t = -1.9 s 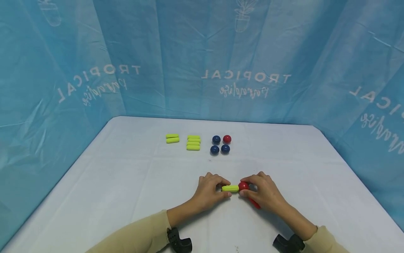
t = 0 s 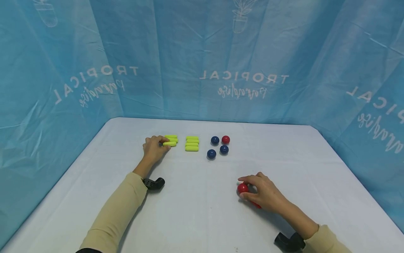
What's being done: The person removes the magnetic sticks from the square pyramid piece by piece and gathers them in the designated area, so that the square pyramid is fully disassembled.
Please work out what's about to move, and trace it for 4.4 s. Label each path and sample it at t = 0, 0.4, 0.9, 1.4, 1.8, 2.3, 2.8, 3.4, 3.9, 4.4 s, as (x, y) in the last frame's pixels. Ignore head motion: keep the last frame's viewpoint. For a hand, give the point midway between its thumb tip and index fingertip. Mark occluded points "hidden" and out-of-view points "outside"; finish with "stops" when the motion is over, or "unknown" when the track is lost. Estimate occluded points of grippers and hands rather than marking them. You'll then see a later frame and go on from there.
red magnetic stick: (255, 203) (254, 201) (238, 203) (233, 194) (233, 194) (233, 194) (192, 163) (168, 147) stops
left hand: (165, 143) (165, 143) (164, 141) (212, 182) (226, 192) (227, 193) (187, 163) (164, 147) (173, 157) (194, 226)

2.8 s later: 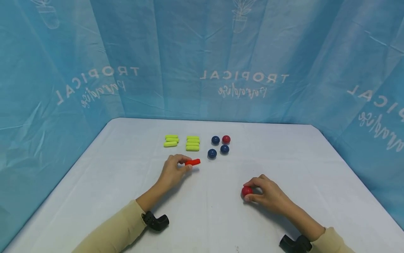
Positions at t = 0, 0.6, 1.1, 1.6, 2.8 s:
red magnetic stick: (193, 162) (169, 147) stops
red magnetic ball: (247, 192) (247, 192) (247, 191) (247, 192) (236, 146)
left hand: (188, 163) (165, 147) (173, 157) (195, 224) (196, 226)
right hand: (239, 192) (239, 192) (239, 192) (238, 192) (231, 145)

